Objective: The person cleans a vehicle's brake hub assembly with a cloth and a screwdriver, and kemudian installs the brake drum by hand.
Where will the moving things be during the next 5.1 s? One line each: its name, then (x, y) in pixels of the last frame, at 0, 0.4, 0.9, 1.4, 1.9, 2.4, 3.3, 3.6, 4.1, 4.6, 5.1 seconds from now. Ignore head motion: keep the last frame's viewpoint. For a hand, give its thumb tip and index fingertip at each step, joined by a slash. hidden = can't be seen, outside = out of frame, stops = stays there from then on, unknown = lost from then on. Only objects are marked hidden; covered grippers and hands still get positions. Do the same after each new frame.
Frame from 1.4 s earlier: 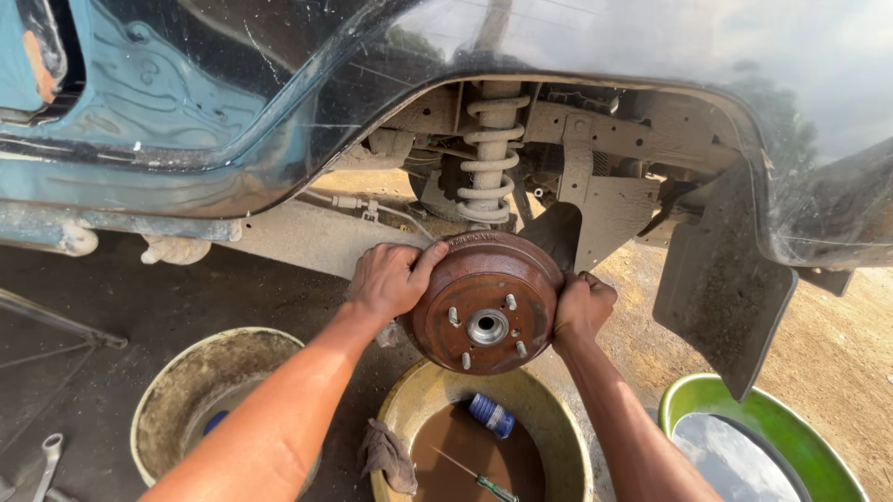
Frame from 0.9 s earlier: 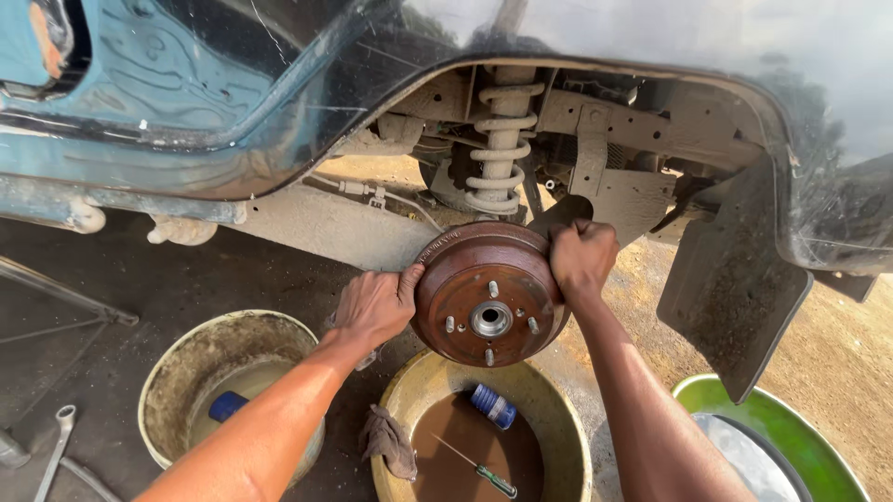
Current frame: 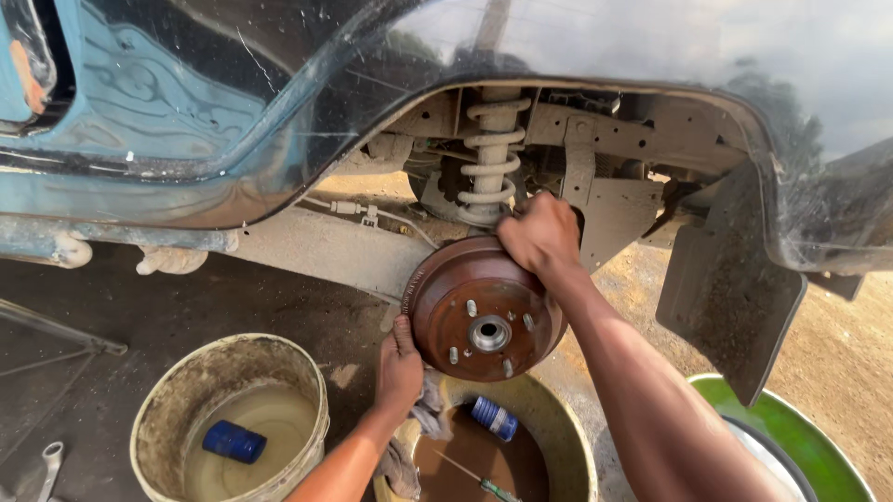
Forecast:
light grey cloth: (423, 411) (426, 416) (431, 421) (385, 331) (408, 359) (328, 296) (349, 422) (378, 325) (387, 349) (385, 346) (380, 342)
left hand: (401, 312)/(408, 318) (459, 236)/(447, 250) (422, 354)/(429, 371) (435, 248)/(417, 242) (414, 277)/(416, 277) (390, 271)/(387, 300) (392, 336)/(393, 340) (442, 233)/(424, 222) (431, 252)/(422, 251) (430, 258)/(422, 247) (433, 249)/(426, 257)
right hand: (524, 231)/(534, 225) (563, 297)/(547, 285) (460, 215)/(476, 215) (561, 221)/(559, 240) (561, 233)/(552, 242) (453, 212)/(466, 220) (319, 271)/(350, 279) (563, 257)/(554, 285) (565, 281)/(560, 304) (563, 279)/(560, 302) (561, 275)/(565, 299)

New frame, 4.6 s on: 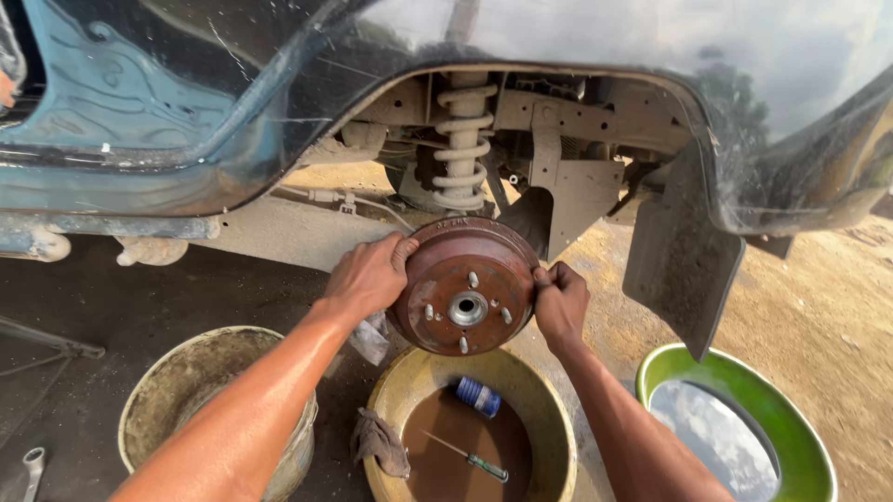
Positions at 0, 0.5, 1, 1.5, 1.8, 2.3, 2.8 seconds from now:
left hand: (410, 250)/(402, 240) (413, 241)/(407, 249) (412, 240)/(404, 257) (416, 243)/(408, 259) (413, 239)/(405, 254) (409, 244)/(409, 255) (413, 247)/(411, 257)
right hand: (540, 268)/(538, 290) (538, 263)/(542, 287) (541, 266)/(542, 288) (543, 265)/(545, 291) (542, 237)/(537, 269) (543, 239)/(540, 254) (544, 246)/(539, 265)

